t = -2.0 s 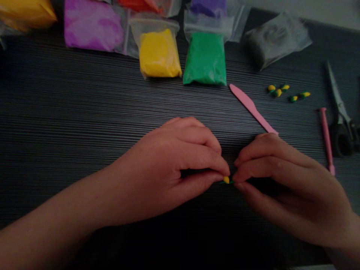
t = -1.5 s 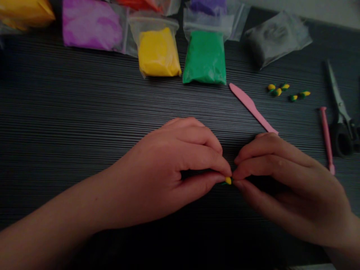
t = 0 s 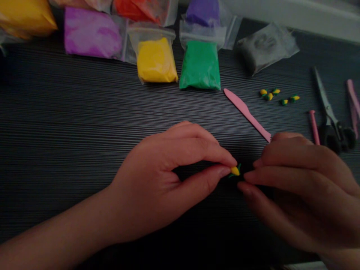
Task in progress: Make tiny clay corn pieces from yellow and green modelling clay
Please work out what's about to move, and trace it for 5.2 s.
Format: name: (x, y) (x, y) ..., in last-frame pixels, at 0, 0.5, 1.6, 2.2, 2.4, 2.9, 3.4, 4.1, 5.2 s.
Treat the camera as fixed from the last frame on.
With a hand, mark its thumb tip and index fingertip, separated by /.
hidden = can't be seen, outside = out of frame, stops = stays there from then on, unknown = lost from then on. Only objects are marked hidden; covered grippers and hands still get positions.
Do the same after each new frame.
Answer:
tiny yellow and green clay corn: (236, 171) (236, 171) (242, 185) (239, 183) (239, 178) (241, 176) (241, 174) (241, 171) (240, 171)
left hand: (222, 170)/(237, 170) (224, 169)/(238, 170) (230, 190)/(243, 184) (227, 185)/(247, 182) (224, 183)/(241, 173) (225, 179)/(238, 176) (227, 177)/(239, 173) (231, 176)/(239, 171) (226, 175)/(237, 170)
right hand: (245, 189)/(254, 183) (244, 184)/(245, 175) (253, 206)/(261, 194) (246, 194)/(247, 183) (247, 192)/(246, 181) (245, 188)/(247, 178) (244, 185)/(249, 176) (243, 183)/(248, 172) (245, 181)/(245, 169)

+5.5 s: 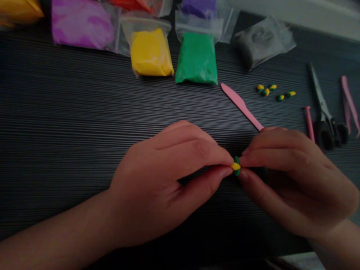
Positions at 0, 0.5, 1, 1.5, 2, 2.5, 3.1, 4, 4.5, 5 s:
tiny yellow and green clay corn: (236, 167) (236, 166) (236, 165) (235, 165) (234, 165) (235, 165) (234, 163) (296, 107) (298, 111) (298, 111)
left hand: (223, 172)/(240, 170) (222, 172)/(235, 168) (225, 172)/(232, 160) (230, 176)/(234, 164) (230, 177)/(233, 169) (229, 173)/(232, 167) (227, 167)/(229, 157) (186, 111)/(189, 112) (117, 71)/(119, 47) (149, 84)/(147, 62)
right hand: (241, 176)/(239, 166) (241, 176)/(242, 167) (241, 176)/(242, 165) (241, 173)/(243, 167) (242, 175)/(243, 168) (241, 176)/(243, 168) (242, 173)/(243, 168) (305, 113)/(294, 112) (326, 121)/(310, 119) (328, 123)/(307, 123)

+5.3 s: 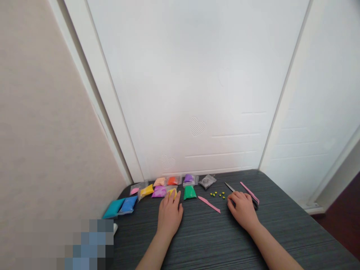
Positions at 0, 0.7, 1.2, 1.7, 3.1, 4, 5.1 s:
bag of green clay: (190, 192) (190, 190) (189, 213) hidden (152, 205) stops
bag of yellow clay: (172, 193) (172, 193) (172, 193) (172, 193) (187, 205) (191, 197) (188, 201)
left hand: (180, 203)/(181, 192) (191, 204)/(192, 199) (188, 217)/(188, 211) (164, 199)/(161, 189) (188, 202)/(190, 199) (192, 208)/(193, 207) (191, 209)/(191, 209)
right hand: (231, 199)/(229, 200) (231, 198)/(230, 199) (234, 196)/(232, 197) (232, 196)/(230, 198) (199, 204)/(199, 210) (197, 208)/(195, 210) (194, 213)/(193, 213)

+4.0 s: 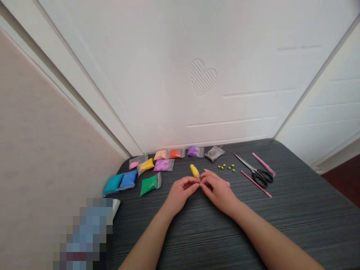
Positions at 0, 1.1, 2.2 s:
right hand: (203, 187)/(201, 188) (201, 191)/(199, 192) (199, 185)/(194, 185)

